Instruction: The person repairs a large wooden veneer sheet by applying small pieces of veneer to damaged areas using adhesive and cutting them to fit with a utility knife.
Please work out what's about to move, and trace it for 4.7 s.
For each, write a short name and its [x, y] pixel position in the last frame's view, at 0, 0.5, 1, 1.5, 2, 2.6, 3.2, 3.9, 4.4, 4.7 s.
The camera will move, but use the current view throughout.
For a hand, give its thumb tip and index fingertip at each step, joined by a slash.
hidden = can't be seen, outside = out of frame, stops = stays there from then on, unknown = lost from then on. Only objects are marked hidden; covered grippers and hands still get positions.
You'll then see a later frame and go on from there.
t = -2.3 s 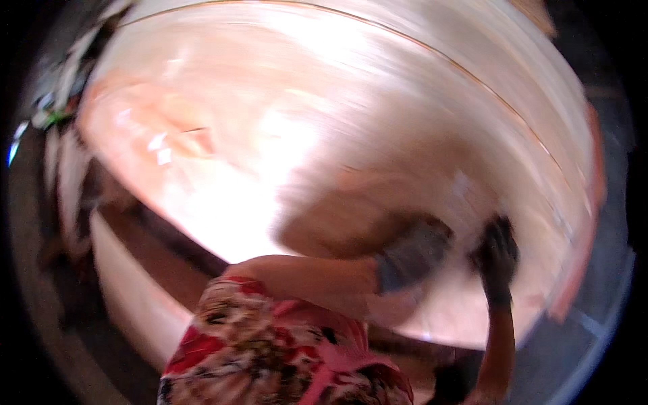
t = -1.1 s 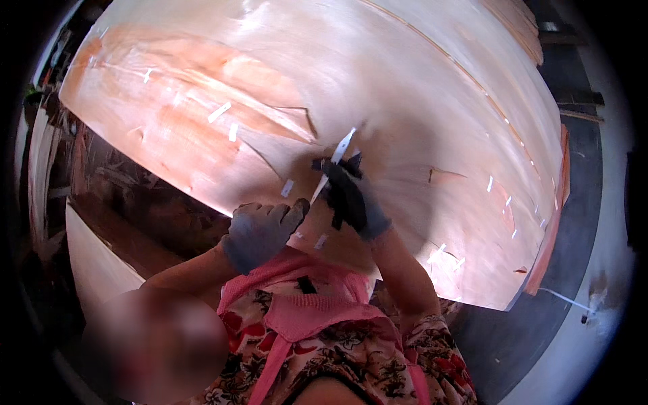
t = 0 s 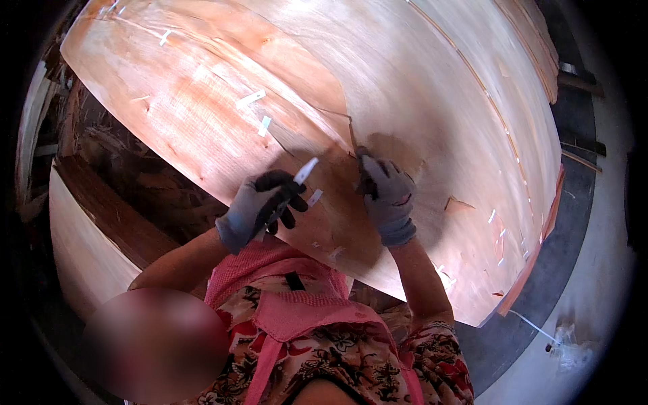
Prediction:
white perforated tape strip: [292, 189] [320, 178] [322, 177] [281, 89] [296, 93] [223, 18] [210, 22] outside outside outside
black utility knife: [369, 182] [371, 181] [371, 189] [380, 139] [352, 104] [288, 23] [257, 18] outside outside outside
left hand: [297, 186]/[303, 189] [340, 160]/[346, 139] [324, 166]/[325, 165] [295, 65]/[299, 74] [310, 78]/[302, 89] [229, 6]/[232, 15] [213, 17]/[210, 24] outside outside outside
right hand: [362, 179]/[360, 156] [363, 182]/[365, 160] [345, 186]/[345, 154] [362, 136]/[368, 99] [330, 93]/[324, 70] [279, 26]/outside [246, 15]/[232, 9] outside outside outside

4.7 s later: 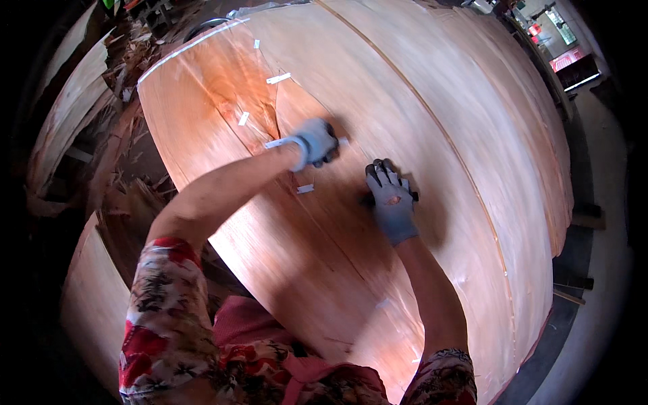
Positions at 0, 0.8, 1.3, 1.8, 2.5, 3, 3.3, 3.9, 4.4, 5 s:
white perforated tape strip: [336, 144] [316, 110] [308, 112] [300, 109] [301, 108] [290, 83] [311, 106] [289, 86] [242, 167] [279, 145]
black utility knife: [389, 198] [340, 132] [342, 128] [337, 131] [335, 131] [337, 131] [336, 129] [340, 127] [343, 126] [307, 178]
left hand: [340, 141]/[336, 151] [316, 102]/[316, 112] [305, 107]/[300, 113] [290, 104]/[284, 97] [292, 107]/[287, 100] [280, 89]/[279, 88] [301, 105]/[305, 112] [284, 85]/[282, 90] [236, 173]/[242, 172] [280, 146]/[281, 154]
right hand: [379, 191]/[372, 168] [329, 128]/[333, 90] [330, 123]/[316, 106] [326, 125]/[321, 102] [330, 127]/[327, 95] [321, 127]/[327, 97] [325, 123]/[335, 91] [326, 121]/[320, 107] [333, 123]/[324, 102] [292, 170]/[295, 137]

